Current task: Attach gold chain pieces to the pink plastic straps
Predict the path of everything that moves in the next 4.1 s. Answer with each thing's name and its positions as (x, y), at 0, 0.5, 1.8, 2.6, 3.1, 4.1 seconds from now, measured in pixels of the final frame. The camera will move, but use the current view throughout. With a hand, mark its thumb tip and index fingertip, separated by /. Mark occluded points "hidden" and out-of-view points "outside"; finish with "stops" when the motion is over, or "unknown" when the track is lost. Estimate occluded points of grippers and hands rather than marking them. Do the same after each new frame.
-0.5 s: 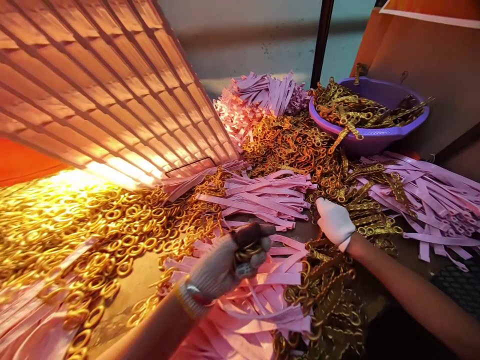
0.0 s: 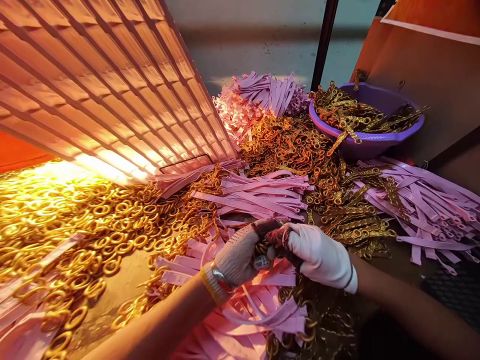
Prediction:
bunch of gold chain pieces: (276, 243) (277, 245) (294, 225) (283, 240) (311, 203) (318, 204)
left hand: (280, 225)/(281, 232) (287, 233)/(283, 245) (286, 240)/(277, 249) (286, 246)/(276, 255) (288, 195)/(284, 204) (304, 191)/(304, 191)
right hand: (291, 252)/(260, 240) (292, 257)/(265, 244) (289, 232)/(285, 227) (293, 260)/(287, 250) (310, 209)/(311, 218) (322, 210)/(314, 208)

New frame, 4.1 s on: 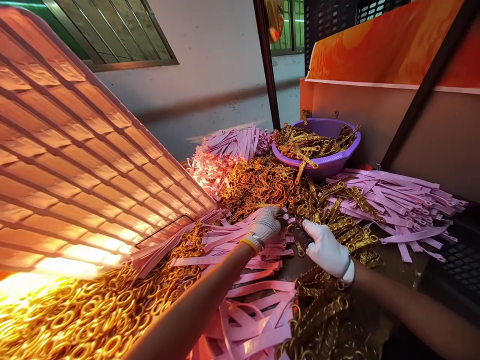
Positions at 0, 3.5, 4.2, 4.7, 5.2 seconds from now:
bunch of gold chain pieces: hidden hidden (280, 272) (279, 273) (289, 256)
left hand: (285, 222)/(286, 221) (262, 286)/(258, 307) (272, 283)/(269, 309) (263, 278)/(266, 281) (254, 267)/(260, 262)

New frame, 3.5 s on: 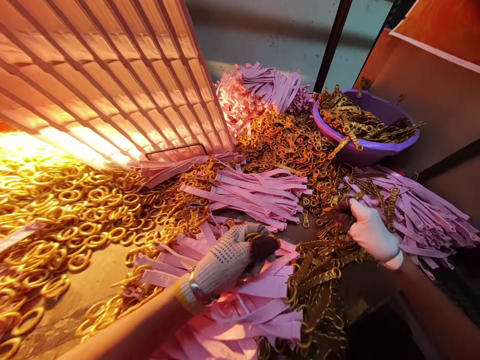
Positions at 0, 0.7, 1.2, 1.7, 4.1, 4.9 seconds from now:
bunch of gold chain pieces: hidden (291, 234) (287, 235) (300, 224) (300, 273) (281, 267)
left hand: (279, 241)/(267, 256) (290, 242)/(279, 262) (273, 234)/(274, 237) (260, 220)/(266, 218) (212, 256)/(223, 231) (268, 260)/(269, 266)

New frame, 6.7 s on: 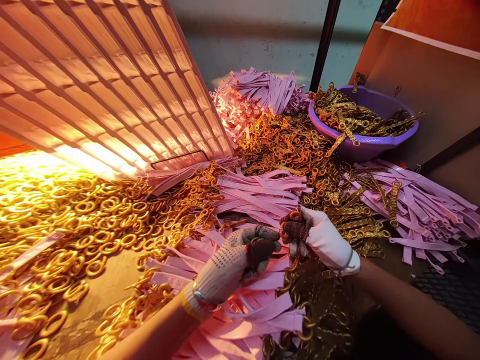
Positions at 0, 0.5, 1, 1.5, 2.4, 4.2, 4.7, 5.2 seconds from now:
bunch of gold chain pieces: (295, 230) (279, 232) (283, 223) (307, 200) (292, 224) (311, 237) hidden hidden
left hand: (279, 241)/(277, 245) (280, 239)/(271, 249) (278, 226)/(271, 230) (266, 236)/(267, 236) (266, 227)/(267, 230) (271, 233)/(272, 237) (281, 240)/(280, 250) (278, 242)/(285, 239)
right hand: (283, 230)/(288, 228) (294, 239)/(285, 232) (282, 239)/(285, 233) (310, 207)/(309, 211) (296, 237)/(289, 235) (321, 234)/(326, 237) (350, 166)/(351, 164) (348, 169)/(345, 160)

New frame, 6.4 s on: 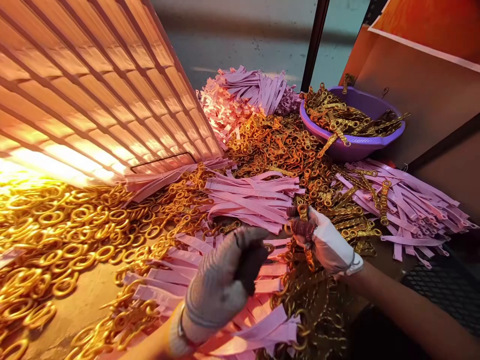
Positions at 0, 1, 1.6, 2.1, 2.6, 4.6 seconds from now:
bunch of gold chain pieces: (306, 238) (277, 255) (315, 215) (295, 216) (285, 230) hidden
right hand: (288, 226)/(290, 215) (279, 271)/(280, 261) (316, 213)/(308, 216) (309, 233)/(299, 226) (292, 242)/(287, 235) (335, 170)/(332, 167)

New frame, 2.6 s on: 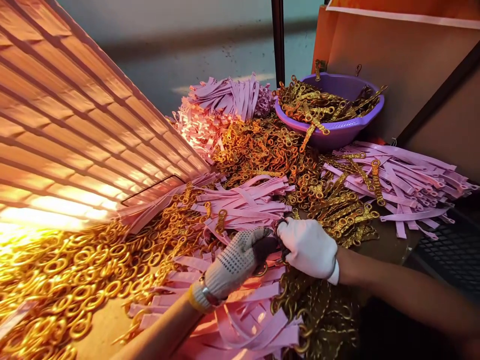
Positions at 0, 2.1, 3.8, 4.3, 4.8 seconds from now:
bunch of gold chain pieces: hidden (323, 159) (263, 248) (248, 357) outside
pink plastic strap: hidden (249, 268) (248, 282) (223, 284) hidden
left hand: (280, 240)/(274, 254) (229, 296)/(232, 268) (251, 251)/(270, 239) (206, 240)/(223, 236) (188, 283)/(210, 269)
right hand: (287, 243)/(282, 237) (319, 161)/(316, 158) (264, 262)/(272, 267) outside/(261, 347) outside

